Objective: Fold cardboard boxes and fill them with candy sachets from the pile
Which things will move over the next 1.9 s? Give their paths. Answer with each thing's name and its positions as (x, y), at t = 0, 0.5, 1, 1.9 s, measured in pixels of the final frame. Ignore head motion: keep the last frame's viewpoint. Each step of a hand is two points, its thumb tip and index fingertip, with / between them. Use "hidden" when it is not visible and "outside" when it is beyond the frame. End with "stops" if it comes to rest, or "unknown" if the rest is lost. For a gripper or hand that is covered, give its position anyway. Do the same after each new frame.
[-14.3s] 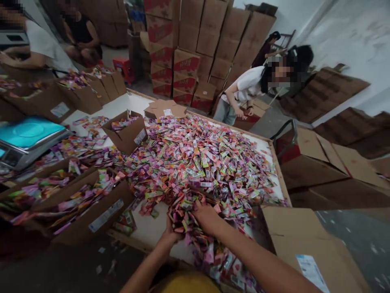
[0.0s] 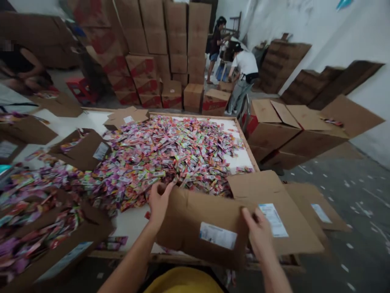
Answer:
brown cardboard box with label: (202, 225) (161, 229) (163, 236) (162, 240)
left hand: (172, 182)/(168, 185) (129, 224)/(125, 201) (143, 229)/(149, 217) (156, 234)/(157, 229)
right hand: (242, 207)/(246, 210) (190, 204)/(193, 206) (178, 228)/(182, 205) (172, 233)/(174, 232)

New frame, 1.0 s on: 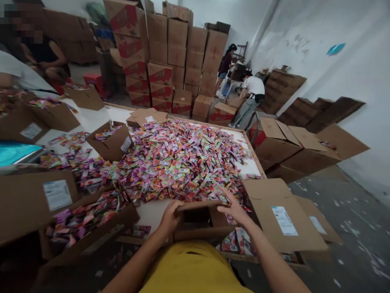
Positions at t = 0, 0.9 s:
left hand: (180, 215)/(185, 206) (196, 219)/(194, 215)
right hand: (217, 214)/(215, 197) (209, 219)/(210, 219)

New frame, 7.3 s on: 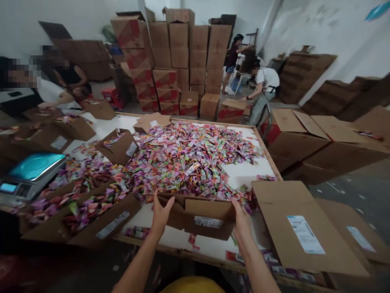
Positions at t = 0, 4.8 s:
brown cardboard box with label: (198, 216) (192, 202)
left hand: (170, 199)/(158, 189) (170, 202)/(170, 185)
right hand: (233, 200)/(230, 201) (213, 192)/(222, 189)

